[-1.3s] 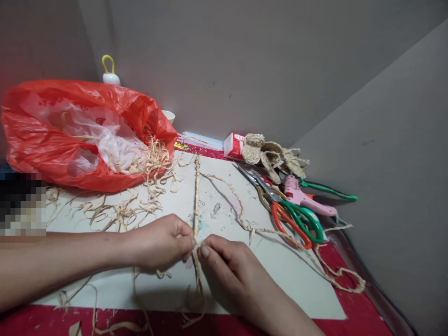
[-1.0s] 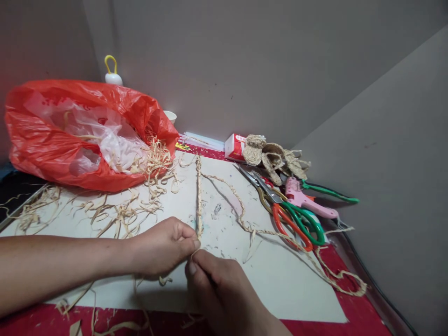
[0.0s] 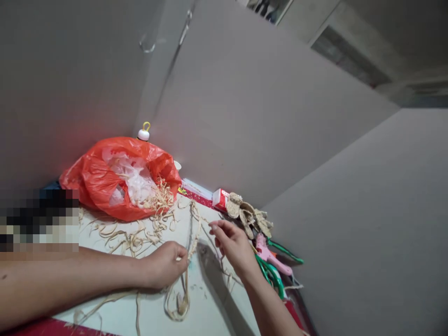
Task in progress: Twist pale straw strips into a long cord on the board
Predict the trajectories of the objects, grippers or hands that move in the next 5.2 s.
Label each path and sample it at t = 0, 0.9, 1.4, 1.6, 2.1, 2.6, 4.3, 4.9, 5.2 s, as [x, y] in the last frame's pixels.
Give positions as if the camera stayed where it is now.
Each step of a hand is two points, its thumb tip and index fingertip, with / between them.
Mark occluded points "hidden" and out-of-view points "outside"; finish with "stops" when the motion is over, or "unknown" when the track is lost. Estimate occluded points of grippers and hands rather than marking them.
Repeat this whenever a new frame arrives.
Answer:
twisted pale straw cord: [196, 238] [200, 214] [211, 199] [209, 215] [205, 212] [206, 216] [215, 217] [196, 221] [197, 223]
left hand: [188, 264]/[179, 270] [182, 234]/[176, 240] [194, 218]/[187, 230] [202, 225]/[195, 237] [201, 221]/[190, 234] [201, 226]/[185, 234] [185, 221]/[174, 228] [184, 230]/[180, 238] [189, 235]/[183, 245]
right hand: [211, 225]/[209, 228] [214, 196]/[214, 198] [224, 206]/[221, 210] [210, 216]/[205, 217] [207, 220]/[202, 225] [210, 220]/[206, 220] unknown

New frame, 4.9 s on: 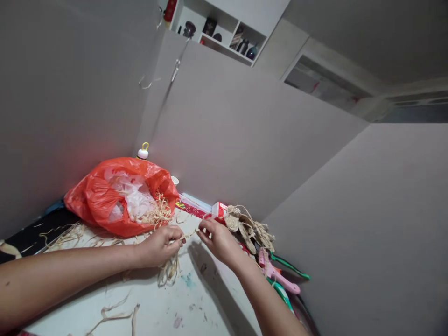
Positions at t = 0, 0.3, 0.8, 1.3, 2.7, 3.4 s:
left hand: [180, 244]/[175, 252] [184, 249]/[179, 259] [185, 245]/[185, 256] [186, 245]/[180, 258] [181, 258]/[183, 263] [183, 256]/[179, 261]
right hand: [200, 231]/[201, 237] [197, 230]/[201, 234] [197, 237]/[197, 238] [198, 238]/[205, 235] [190, 245]/[191, 248] [206, 238]/[209, 247]

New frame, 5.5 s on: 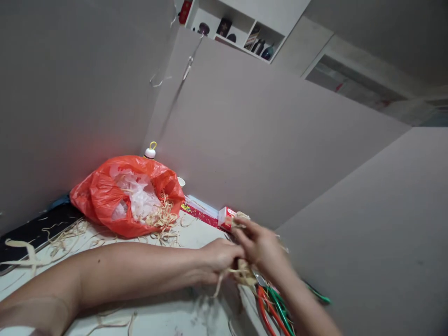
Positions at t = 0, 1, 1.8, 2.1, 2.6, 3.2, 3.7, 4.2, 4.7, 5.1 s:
twisted pale straw cord: [242, 268] [206, 249] [213, 236] [213, 242] [219, 241] [202, 227] stops
left hand: [244, 260]/[244, 260] [206, 233]/[207, 235] [201, 234]/[201, 236] [200, 234]/[201, 236] [200, 236]/[201, 237] [201, 237]/[202, 239] [204, 237]/[203, 241] [204, 236]/[204, 240] [203, 237]/[202, 242] [202, 238]/[200, 240]

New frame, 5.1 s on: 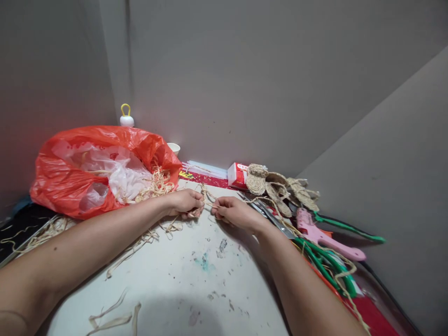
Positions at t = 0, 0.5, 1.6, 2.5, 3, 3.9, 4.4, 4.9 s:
left hand: [206, 206]/[203, 209] [210, 205]/[203, 208] [196, 188]/[191, 192] [153, 166]/[153, 170] [139, 134]/[137, 136] [135, 169]/[148, 171] [144, 207]/[137, 215] [155, 177]/[162, 182]
right hand: [211, 212]/[214, 213] [205, 196]/[207, 206] [208, 202]/[215, 207] stops

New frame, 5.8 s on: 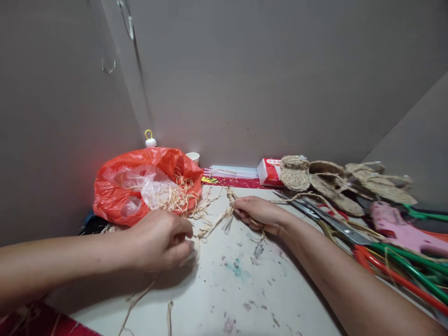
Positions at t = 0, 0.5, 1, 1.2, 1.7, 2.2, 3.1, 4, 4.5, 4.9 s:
pale straw strip: hidden hidden hidden hidden hidden [171, 186] [182, 191] [227, 222] [225, 223] [224, 224]
left hand: [190, 246]/[188, 250] [200, 248]/[198, 253] [198, 220]/[199, 218] [195, 212]/[194, 211] [177, 182]/[175, 182] [165, 176]/[164, 177] [185, 167]/[184, 167] [230, 207]/[227, 207] stops
right hand: [233, 210]/[243, 213] [232, 208]/[241, 213] [230, 207]/[235, 213] stops

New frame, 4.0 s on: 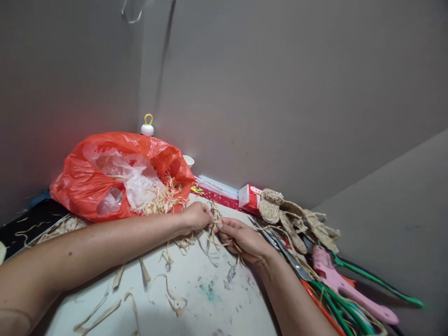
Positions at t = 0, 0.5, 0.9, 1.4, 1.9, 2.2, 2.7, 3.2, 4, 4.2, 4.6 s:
pale straw strip: [209, 237] [207, 239] [206, 239] [206, 237] [209, 255] [213, 259] [221, 243] [224, 241] stops
left hand: [215, 223]/[213, 222] [214, 223]/[212, 224] [215, 223]/[215, 224] [214, 224]/[214, 224] [214, 227]/[217, 231] [216, 232]/[221, 230] [215, 214]/[217, 216] [206, 213]/[209, 216] [221, 224]/[215, 229] [225, 225]/[216, 227] [226, 225]/[216, 228]

